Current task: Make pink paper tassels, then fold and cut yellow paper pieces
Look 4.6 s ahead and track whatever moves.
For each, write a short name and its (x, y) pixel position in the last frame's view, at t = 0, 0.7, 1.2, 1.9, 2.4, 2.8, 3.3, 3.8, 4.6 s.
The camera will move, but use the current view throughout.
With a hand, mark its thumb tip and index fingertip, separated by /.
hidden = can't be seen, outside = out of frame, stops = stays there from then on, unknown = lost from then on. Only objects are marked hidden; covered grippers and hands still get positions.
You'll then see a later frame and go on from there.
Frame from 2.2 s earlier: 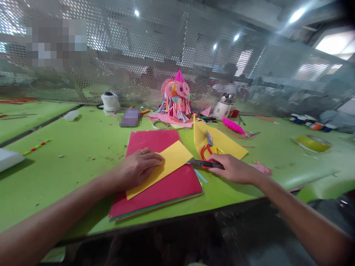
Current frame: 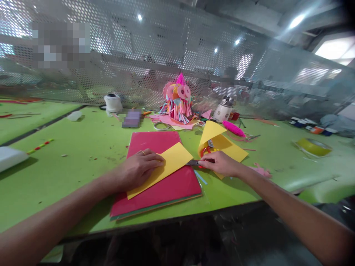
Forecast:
folded yellow paper: (166, 167) (166, 166) (166, 166) (166, 166) (166, 167) (167, 166) (167, 167) (169, 173) (175, 181)
red and black utility knife: (200, 163) (199, 164) (199, 164) (200, 163) (199, 164) (199, 164) (202, 163) (208, 176) (213, 191)
left hand: (157, 168)/(167, 166) (156, 168)/(166, 166) (156, 168)/(166, 167) (156, 168)/(166, 166) (156, 168)/(166, 166) (156, 167)/(166, 166) (156, 169)/(167, 167) (157, 176)/(170, 174) (163, 183)/(176, 182)
right hand: (199, 163)/(202, 169) (202, 165)/(202, 170) (200, 166)/(201, 169) (199, 162)/(207, 170) (202, 165)/(209, 172) (202, 165)/(213, 170) (202, 167)/(201, 167) (209, 182)/(203, 172) (219, 197)/(208, 184)

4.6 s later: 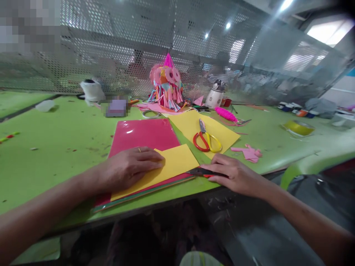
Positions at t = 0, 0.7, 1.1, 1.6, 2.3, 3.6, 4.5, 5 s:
folded yellow paper: (165, 167) (165, 168) (163, 168) (163, 170) (164, 169) (160, 170) (157, 170) (158, 164)
red and black utility knife: (205, 173) (196, 178) (187, 182) (174, 188) (157, 197) (234, 127) (163, 122) (181, 109)
left hand: (152, 170)/(166, 168) (153, 170)/(167, 168) (152, 170)/(167, 168) (152, 171)/(167, 170) (152, 172)/(165, 171) (155, 172)/(161, 171) (164, 164)/(173, 140) (160, 153)/(169, 134)
right hand: (211, 178)/(200, 167) (206, 185)/(195, 174) (199, 188)/(187, 177) (187, 193)/(174, 182) (168, 202)/(157, 194) (231, 130)/(232, 127) (169, 127)/(167, 121) (182, 113)/(183, 105)

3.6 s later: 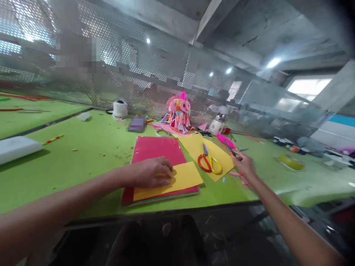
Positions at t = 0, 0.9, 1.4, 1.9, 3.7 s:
folded yellow paper: (173, 181) (168, 181) (170, 176) (169, 174) (160, 174)
red and black utility knife: (234, 153) (175, 141) (191, 133) (185, 143) (192, 139)
left hand: (169, 182)/(173, 182) (175, 177)/(183, 157) (173, 167)/(181, 151) (171, 164)/(179, 153) (177, 165)/(181, 155)
right hand: (232, 155)/(232, 153) (179, 146)/(178, 141) (192, 136)/(192, 130) (185, 143)/(186, 143) (195, 148)/(195, 147)

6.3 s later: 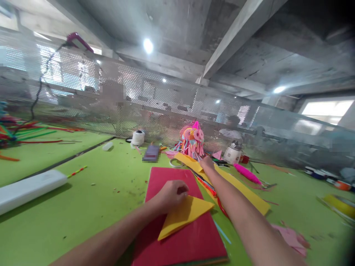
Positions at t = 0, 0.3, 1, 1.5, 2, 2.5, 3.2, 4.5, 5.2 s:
folded yellow paper: (186, 213) (186, 213) (185, 213) (185, 213) (185, 213) (184, 211) (188, 203) (201, 196) (208, 202)
yellow paper strip: hidden (189, 161) (186, 160) (187, 158) (188, 159) (198, 164) stops
left hand: (184, 195)/(189, 194) (184, 196)/(189, 195) (184, 197)/(190, 197) (185, 197)/(190, 197) (185, 196)/(190, 198) (185, 186)/(187, 184) (188, 187)/(185, 181) (188, 182)/(188, 188) (191, 181)/(195, 198)

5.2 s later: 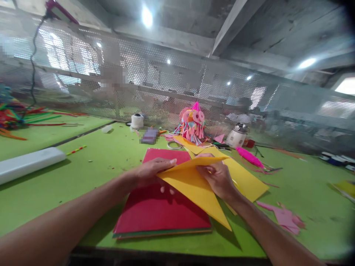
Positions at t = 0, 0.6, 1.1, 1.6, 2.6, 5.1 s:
folded yellow paper: (194, 181) (193, 177) (197, 176) (187, 165) (195, 188) (186, 165)
left hand: (178, 161)/(182, 177) (179, 177)/(180, 173) (181, 171)/(179, 176) (185, 172)/(182, 175) (186, 174)/(175, 181) (160, 155)/(155, 157)
right hand: (198, 167)/(194, 162) (199, 163)/(201, 168) (198, 162)/(198, 158) (179, 188)/(181, 170) (187, 182)/(184, 177) (209, 160)/(212, 151)

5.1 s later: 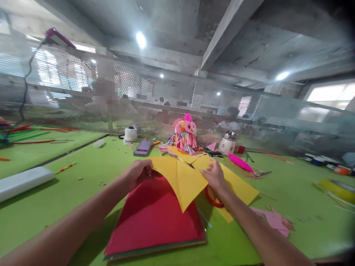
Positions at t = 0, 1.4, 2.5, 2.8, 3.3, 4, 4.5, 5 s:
folded yellow paper: (180, 176) (172, 197) (165, 191) (165, 195) stops
left hand: (154, 168)/(149, 170) (149, 196)/(151, 196) (143, 189)/(134, 198) (139, 191)/(140, 178) (142, 190)/(145, 195) stops
right hand: (202, 170)/(205, 160) (182, 195)/(176, 195) (189, 193)/(196, 197) (191, 195)/(189, 193) (192, 197)/(187, 199) (193, 199)/(188, 203) (193, 198)/(188, 201) (194, 200)/(188, 200)

